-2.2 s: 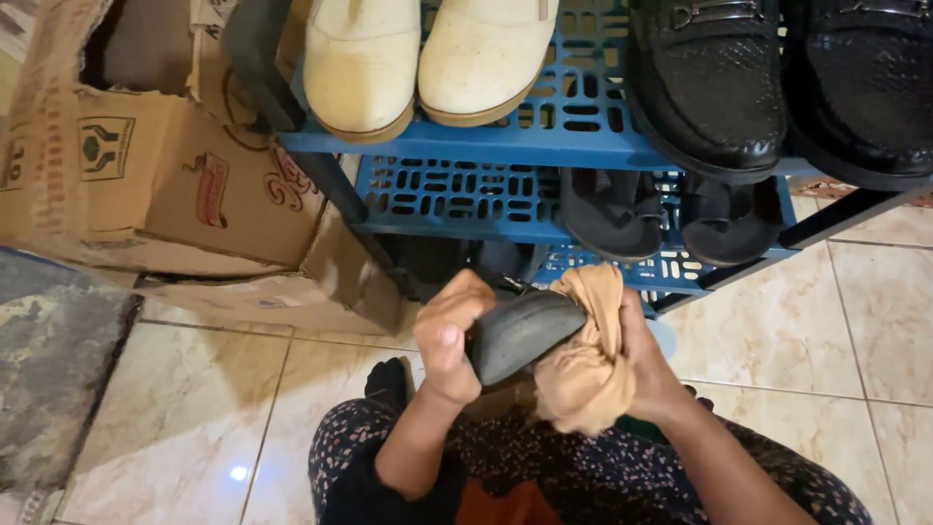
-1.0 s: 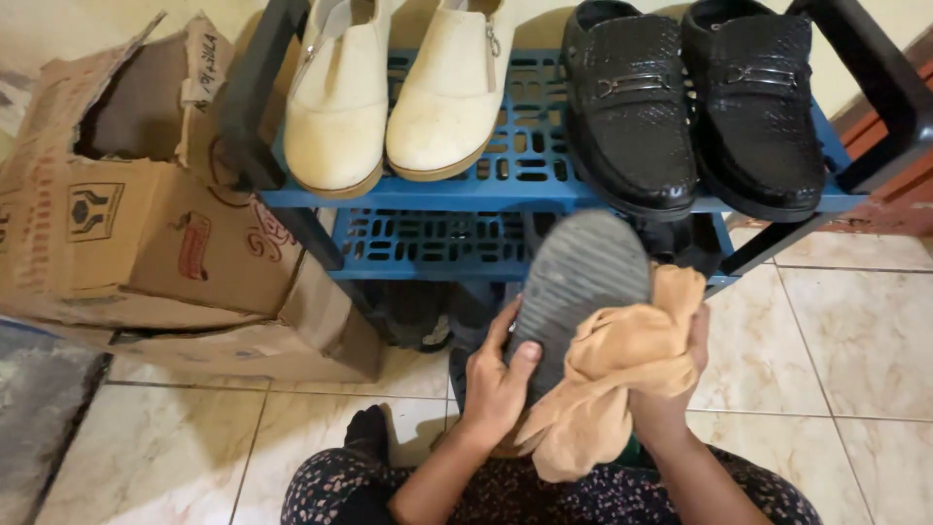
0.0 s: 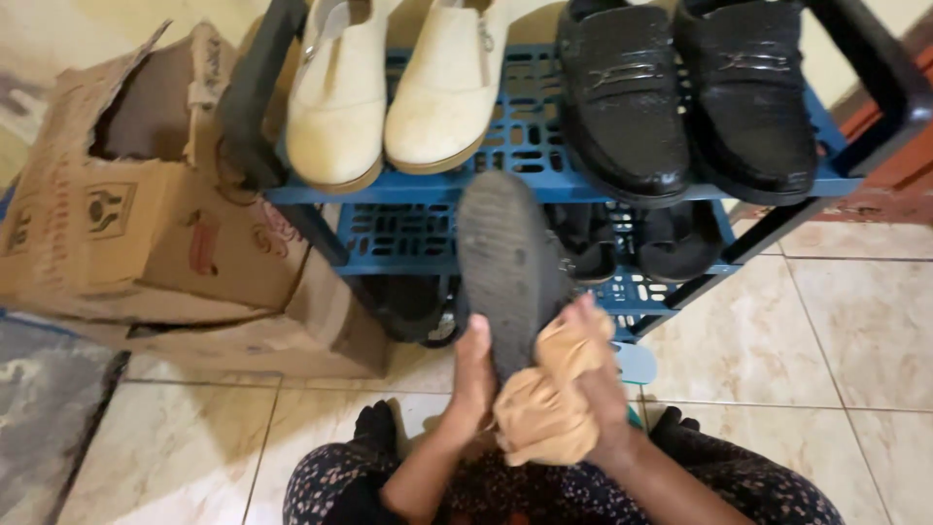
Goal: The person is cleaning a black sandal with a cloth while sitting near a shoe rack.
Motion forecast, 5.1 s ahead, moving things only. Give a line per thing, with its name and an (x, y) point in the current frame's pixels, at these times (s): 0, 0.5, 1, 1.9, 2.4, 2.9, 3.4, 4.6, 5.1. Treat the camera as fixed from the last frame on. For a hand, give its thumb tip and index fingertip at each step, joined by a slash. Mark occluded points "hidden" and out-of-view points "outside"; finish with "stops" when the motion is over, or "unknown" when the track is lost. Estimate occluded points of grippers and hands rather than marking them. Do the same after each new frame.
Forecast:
black sandal with three buckles: (510, 277) (459, 277) (386, 298) (416, 280) (360, 303) (483, 300) (572, 263) (523, 318) (503, 303)
tan cloth: (551, 397) (519, 416) (509, 411) (522, 419) (521, 392) (556, 436) (581, 400) (553, 392) (541, 375)
left hand: (471, 316)/(508, 311) (426, 322)/(470, 297) (369, 337)/(410, 290) (388, 331)/(433, 284) (371, 354)/(439, 322) (472, 322)/(493, 299) (482, 327)/(512, 279) (532, 401)/(490, 322) (530, 378)/(469, 309)
right hand: (593, 366)/(571, 318) (545, 409)/(525, 381) (540, 392)/(514, 343) (522, 398)/(524, 387) (528, 373)/(526, 363) (544, 360)/(524, 351) (559, 353)/(549, 333) (551, 422)/(547, 387) (536, 398)/(533, 375)

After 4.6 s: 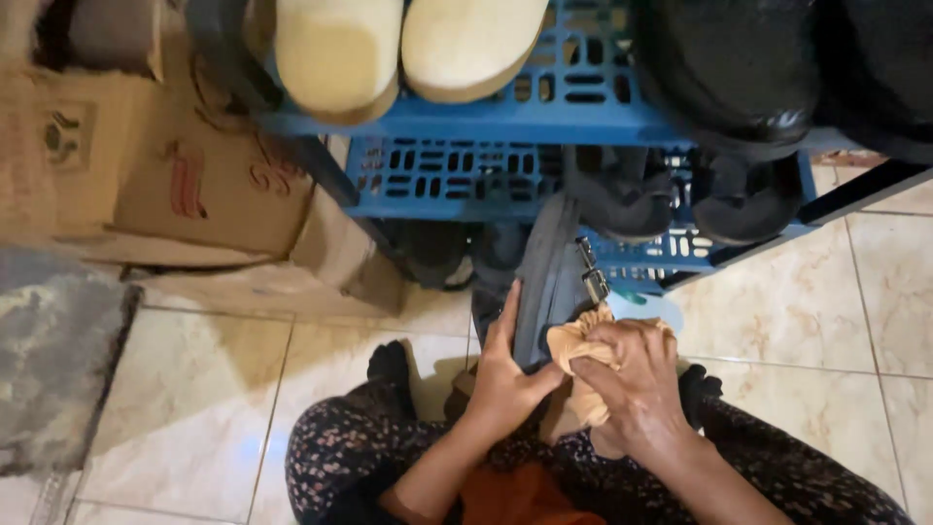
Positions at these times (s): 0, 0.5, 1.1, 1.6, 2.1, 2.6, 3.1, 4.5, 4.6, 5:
black sandal with three buckles: (551, 280) (529, 263) (531, 265) (559, 274) (578, 290) (567, 276) (554, 263) (560, 272) (558, 274) (556, 279)
tan cloth: (583, 365) (570, 346) (573, 315) (607, 304) (638, 288) (619, 316) (593, 334) (570, 346) (589, 327) (590, 323)
left hand: (558, 373)/(512, 284) (557, 348)/(489, 269) (561, 345)/(489, 269) (582, 365)/(517, 277) (594, 380)/(535, 289) (584, 375)/(527, 285) (565, 366)/(504, 276) (557, 369)/(500, 287) (564, 375)/(503, 292) (566, 380)/(505, 297)
right hand: (579, 396)/(577, 361) (563, 370)/(561, 347) (560, 351)/(561, 315) (602, 333)/(600, 294) (632, 312)/(627, 280) (605, 330)/(611, 303) (585, 363)/(587, 339) (566, 391)/(564, 372) (565, 362)/(583, 346) (596, 359)/(589, 341)

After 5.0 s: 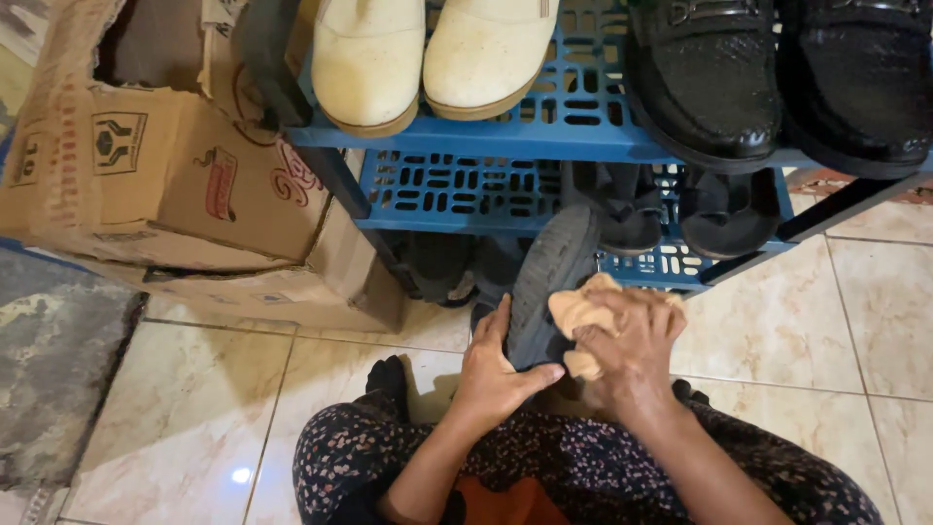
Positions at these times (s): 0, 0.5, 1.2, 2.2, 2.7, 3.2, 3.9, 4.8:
black sandal with three buckles: (551, 280) (547, 277) (544, 277) (539, 274) (525, 265) (532, 261) (538, 265) (560, 304)
tan cloth: (583, 321) (582, 314) (579, 321) (587, 292) (549, 336) (554, 333) (642, 369) (626, 326)
left hand: (560, 374)/(503, 298) (559, 368)/(495, 296) (558, 363)/(496, 293) (561, 362)/(492, 293) (537, 348)/(479, 285) (549, 348)/(485, 283) (538, 322)/(514, 282) (558, 356)/(545, 278)
right hand: (588, 355)/(582, 336) (581, 340)/(580, 327) (562, 356)/(570, 330) (588, 322)/(581, 282) (544, 367)/(539, 345) (560, 377)/(551, 349) (628, 310)/(650, 275) (612, 287)/(647, 220)

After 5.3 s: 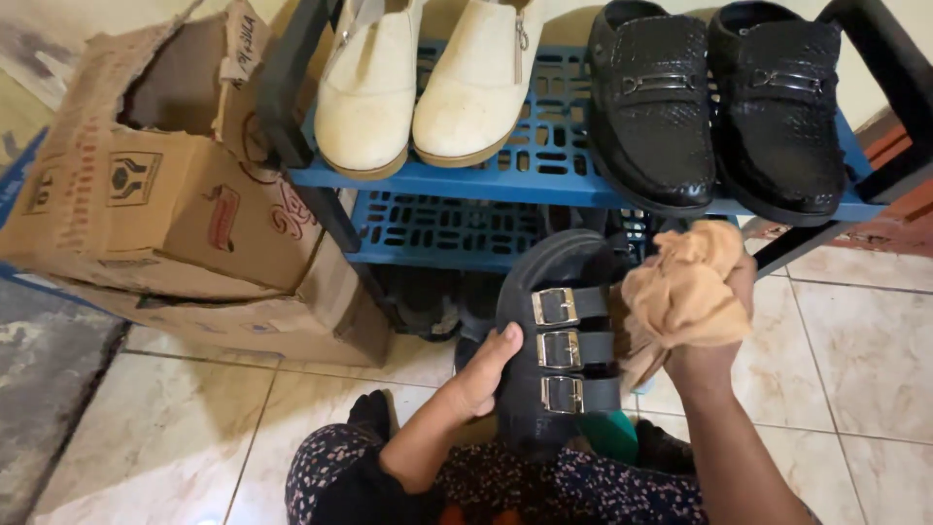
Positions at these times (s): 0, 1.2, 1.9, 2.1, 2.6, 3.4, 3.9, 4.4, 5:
black sandal with three buckles: (558, 338) (548, 376) (585, 347) (554, 314) (584, 370) (550, 331) (568, 323) (502, 284) (501, 272)
tan cloth: (682, 295) (619, 332) (672, 267) (635, 324) (644, 318) (621, 308) (636, 301) (554, 399) (612, 390)
left hand: (513, 325)/(546, 325) (554, 393)/(545, 371) (576, 417)/(551, 305) (572, 386)/(520, 294) (567, 428)/(539, 310) (486, 312)/(542, 309) (530, 374)/(538, 287) (468, 318)/(440, 259) (538, 352)/(439, 273)
right hand: (669, 274)/(693, 246) (601, 330)/(613, 280) (656, 258)/(661, 235) (632, 279)/(653, 251) (646, 292)/(608, 289) (609, 286)/(597, 269) (618, 293)/(638, 253) (526, 385)/(547, 321) (593, 359)/(619, 338)

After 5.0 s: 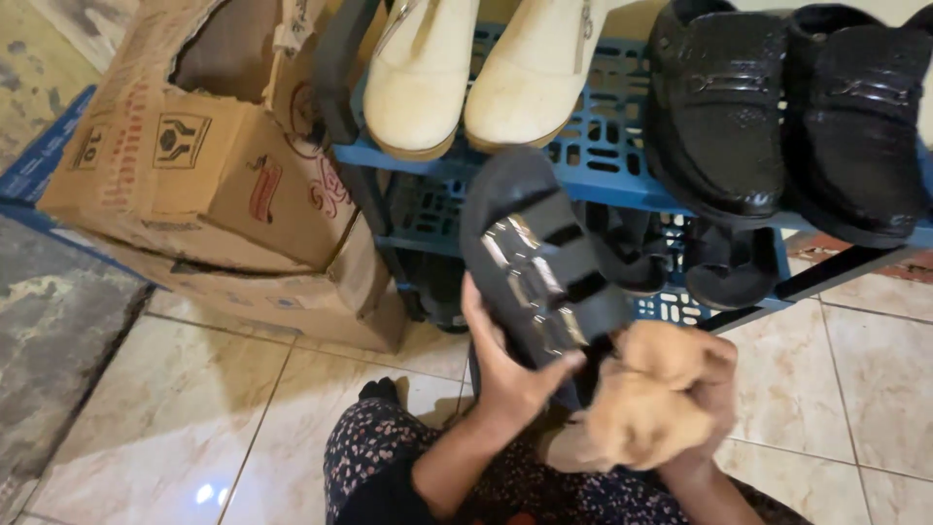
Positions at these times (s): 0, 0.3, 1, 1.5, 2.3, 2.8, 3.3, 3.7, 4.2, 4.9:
black sandal with three buckles: (542, 270) (571, 280) (550, 298) (531, 289) (487, 275) (467, 276) (419, 270) (451, 313) (464, 298) (480, 264)
tan cloth: (644, 401) (617, 404) (606, 408) (558, 421) (538, 396) (536, 392) (591, 352) (575, 310) (583, 360) (570, 357)
left hand: (576, 356)/(476, 266) (554, 386)/(504, 282) (539, 344)/(551, 301) (464, 323)/(522, 289) (439, 313)/(479, 279) (422, 314)/(467, 276) (429, 312)/(419, 276) (515, 343)/(518, 330) (505, 340)/(504, 316) (439, 325)/(471, 279)
right hand: (625, 367)/(656, 348) (597, 365)/(624, 339) (589, 366)/(630, 369) (574, 394)/(566, 379) (557, 378)/(551, 358) (544, 392)/(540, 353) (618, 346)/(613, 304) (554, 340)/(541, 320) (616, 289)/(600, 272) (559, 370)/(582, 318)

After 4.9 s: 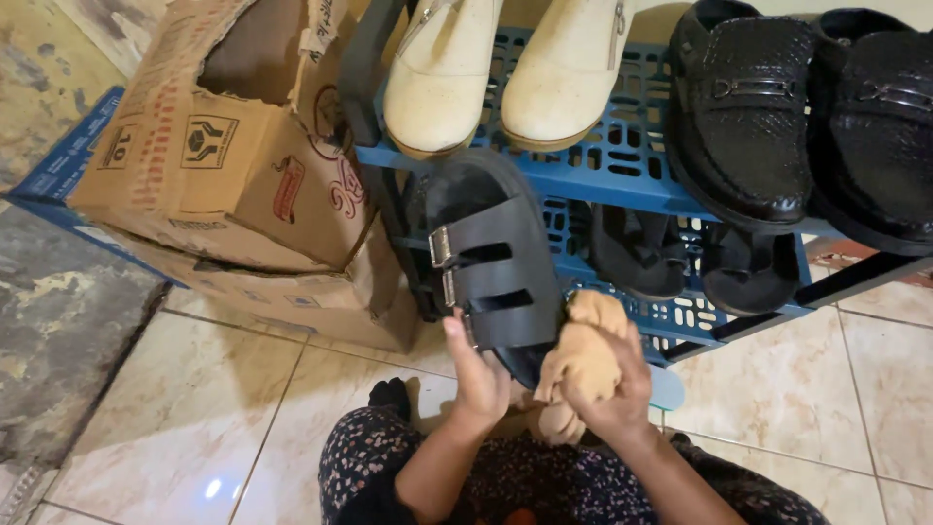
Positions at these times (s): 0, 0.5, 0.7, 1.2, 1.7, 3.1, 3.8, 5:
black sandal with three buckles: (496, 265) (541, 284) (593, 315) (592, 356) (588, 359) (561, 260) (542, 239) (545, 230)
tan cloth: (583, 362) (587, 384) (642, 370) (668, 349) (665, 361) (560, 375) (548, 330) (542, 314)
left hand: (453, 325)/(485, 280) (478, 325)/(504, 302) (547, 355)/(528, 287) (578, 407)/(546, 297) (578, 412)/(541, 304) (555, 327)/(517, 282) (529, 279)/(507, 257) (521, 258)/(488, 239)
right hand: (571, 374)/(596, 322) (574, 371)/(587, 324) (644, 336)/(680, 293) (646, 347)/(664, 297) (642, 329)/(663, 307) (579, 335)/(566, 332) (560, 292)/(550, 286) (552, 272)/(547, 271)

